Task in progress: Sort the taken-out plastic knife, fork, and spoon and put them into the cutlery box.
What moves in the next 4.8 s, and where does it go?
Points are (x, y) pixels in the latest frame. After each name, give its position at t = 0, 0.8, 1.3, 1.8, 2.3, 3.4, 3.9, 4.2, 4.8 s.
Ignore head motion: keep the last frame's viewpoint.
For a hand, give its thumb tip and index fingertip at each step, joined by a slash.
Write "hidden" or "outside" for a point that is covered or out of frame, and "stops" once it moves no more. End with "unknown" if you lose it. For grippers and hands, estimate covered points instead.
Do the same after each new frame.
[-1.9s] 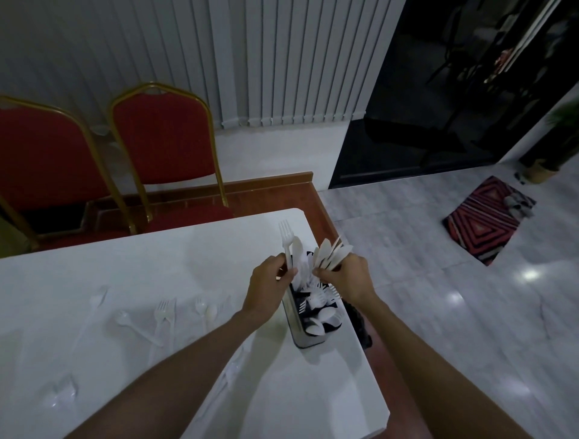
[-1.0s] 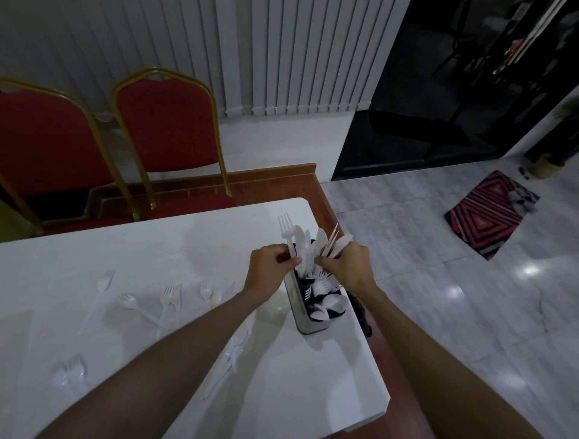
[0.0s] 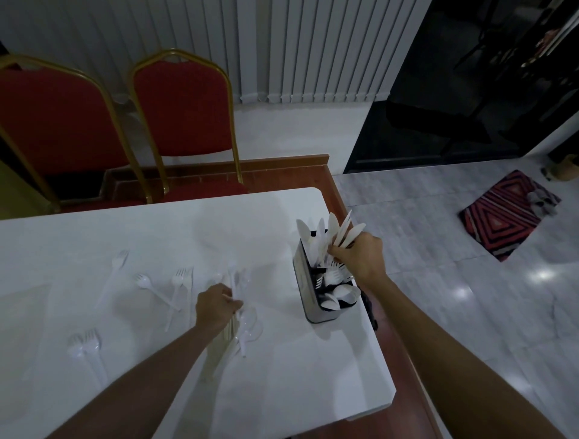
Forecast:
left hand: (243, 303)/(233, 300) (319, 236)/(315, 232) (323, 241)/(324, 231) (324, 241)/(322, 242) (314, 249)/(319, 231) (332, 244)/(331, 239) (318, 266)/(309, 257) (323, 268)/(319, 263) (315, 256)/(315, 230)
right hand: (330, 248)/(339, 250) (328, 247)/(336, 247) (332, 253)/(335, 241) (332, 260)/(341, 253) (338, 255)/(346, 238) (349, 253)/(346, 228) (345, 258)/(342, 231) (342, 258)/(341, 230) (353, 261)/(335, 222)

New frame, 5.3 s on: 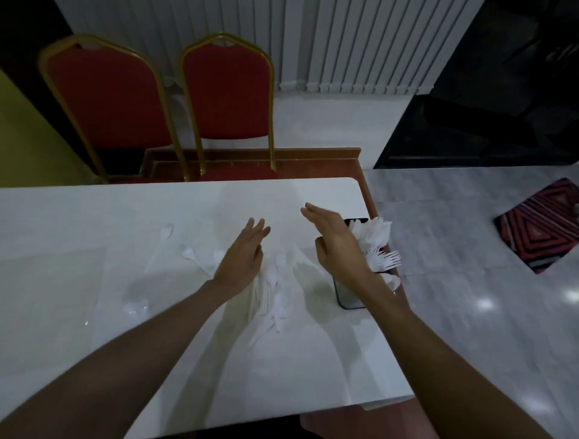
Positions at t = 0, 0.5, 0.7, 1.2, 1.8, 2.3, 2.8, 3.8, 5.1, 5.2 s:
bunch of white plastic forks: hidden hidden hidden hidden hidden (156, 243) (163, 256) (130, 318) (153, 302) (157, 301)
bunch of white plastic forks: hidden hidden hidden hidden hidden (232, 275) (219, 265) (231, 286) (229, 292) (228, 292)
left hand: (258, 245)/(268, 224) (246, 302)/(255, 278) (240, 316)/(248, 284) (207, 310)/(215, 292) (191, 284)/(180, 284) (158, 259)/(157, 260) (163, 272)/(150, 265) (138, 327)/(131, 338) (175, 301)/(152, 316) (176, 309)/(155, 313)
right hand: (327, 239)/(308, 210) (261, 303)/(269, 275) (255, 300)/(261, 275) (264, 284)/(278, 262) (261, 284)/(272, 269) (233, 274)/(233, 267) (201, 273)/(227, 268) (235, 299)/(240, 302) (225, 312)/(232, 309) (223, 309)/(231, 308)

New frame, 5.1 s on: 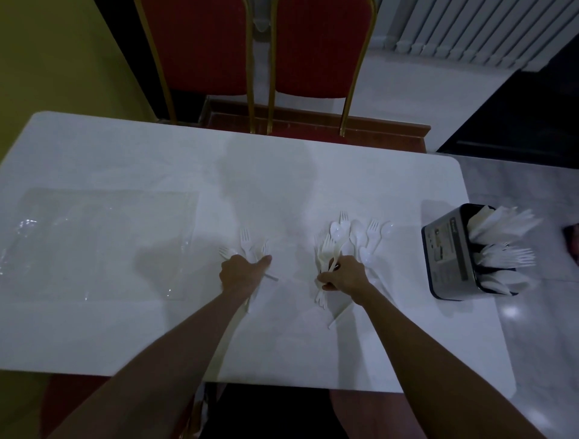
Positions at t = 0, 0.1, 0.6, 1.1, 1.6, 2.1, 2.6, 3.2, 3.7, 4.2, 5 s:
bunch of white plastic forks: (246, 254) (250, 254) (255, 250) (323, 215) (476, 183) (472, 189) (472, 188) (495, 188) (490, 192) (478, 193) (494, 209)
bunch of white plastic forks: (327, 259) (326, 258) (330, 250) (396, 229) (575, 235) (528, 244) (514, 247) (506, 251) (506, 251) hidden hidden
left hand: (269, 257)/(242, 267) (269, 266)/(245, 265) (247, 266)/(242, 262) (322, 223)/(327, 232) (472, 202)/(490, 215) (475, 209)/(483, 215) (471, 206)/(488, 214) (491, 209)/(507, 213) (489, 211)/(501, 218) (478, 212)/(499, 217) (490, 226)/(497, 233)
right hand: (318, 278)/(326, 276) (318, 275)/(325, 275) (322, 269)/(329, 267) (378, 246)/(382, 243) (528, 246)/(549, 245) (495, 247)/(520, 254) (501, 259)/(517, 246) (524, 211)/(529, 198) (523, 205)/(522, 209) (507, 247)/(509, 242) (504, 210)/(503, 207)

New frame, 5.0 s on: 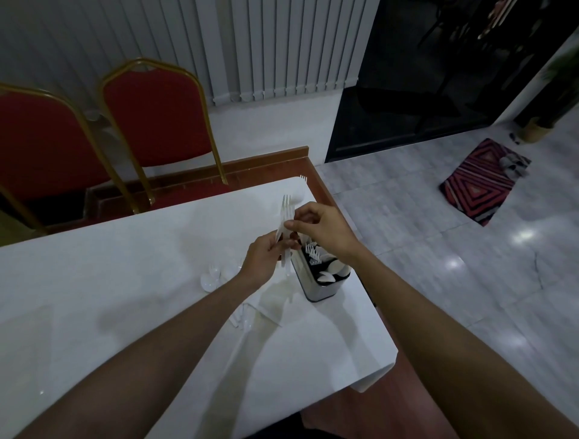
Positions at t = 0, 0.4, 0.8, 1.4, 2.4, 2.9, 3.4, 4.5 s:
bunch of white plastic forks: (286, 224) (290, 225) (291, 224) (288, 224) (278, 206) (289, 223) (310, 248) (323, 248)
left hand: (291, 237)/(299, 240) (293, 231)/(302, 239) (291, 230)/(301, 237) (280, 230)/(293, 238) (273, 226)/(279, 228) (301, 240)/(293, 242) (314, 257)/(304, 260) (308, 249)/(303, 255)
right hand: (287, 223)/(292, 219) (294, 227)/(300, 223) (298, 226)/(300, 220) (298, 227)/(296, 221) (339, 209)/(338, 197) (318, 231)/(317, 222) (322, 231)/(322, 223) (326, 232)/(326, 225)

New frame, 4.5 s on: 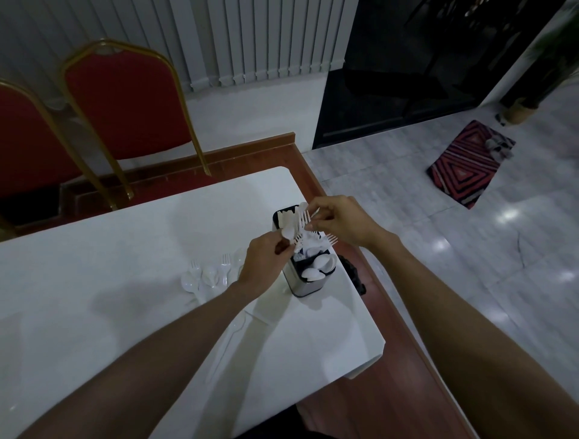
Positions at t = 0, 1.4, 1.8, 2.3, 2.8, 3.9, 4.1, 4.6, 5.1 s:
white plastic fork: hidden hidden hidden (188, 281) (188, 281) (179, 317) (183, 307) (262, 209) (300, 239)
white plastic fork: (224, 270) (224, 270) (224, 270) (225, 270) (234, 272) (227, 280) (229, 274) (327, 208) (327, 227)
left hand: (291, 245)/(285, 253) (222, 350)/(214, 351) (172, 324)/(165, 329) (198, 300)/(198, 287) (177, 319)/(179, 303) (183, 307)/(182, 310) (186, 301)/(188, 304) (275, 225)/(271, 225) (296, 245)/(293, 244)
right hand: (309, 228)/(308, 220) (239, 301)/(243, 299) (216, 315)/(223, 309) (218, 280)/(230, 281) (233, 282)/(238, 284) (229, 285)/(233, 285) (229, 277)/(234, 277) (324, 211)/(325, 210) (321, 228)/(338, 236)

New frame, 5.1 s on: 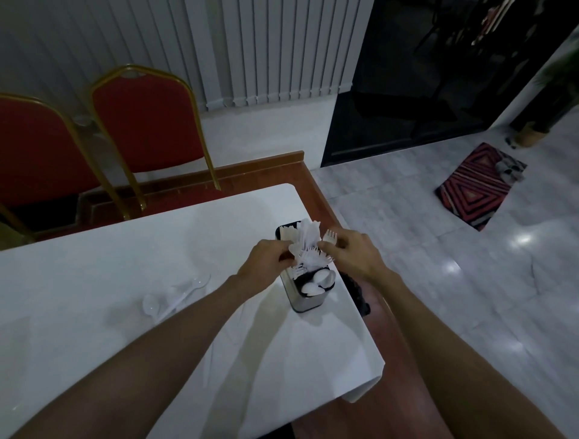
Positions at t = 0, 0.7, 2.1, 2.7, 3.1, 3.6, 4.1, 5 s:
white plastic fork: (327, 243) (318, 252) hidden hidden hidden hidden hidden hidden
bunch of white plastic spoons: hidden hidden (152, 321) (162, 317) (135, 314) (147, 327) (198, 313) (203, 261)
bunch of white plastic spoons: hidden hidden (227, 291) (211, 298) (211, 273) (188, 286) (214, 256) (261, 245)
left hand: (295, 260)/(293, 258) (304, 256)/(300, 256) (161, 325)/(148, 334) (169, 323)/(165, 331) (137, 324)/(133, 327) (145, 341)/(145, 344) (215, 327)/(189, 324) (200, 273)/(205, 275)
right hand: (320, 244)/(336, 252) (323, 250)/(326, 249) (227, 304)/(231, 306) (206, 307)/(216, 308) (200, 281)/(210, 284) (169, 293)/(184, 297) (205, 264)/(211, 265) (245, 268)/(257, 270)

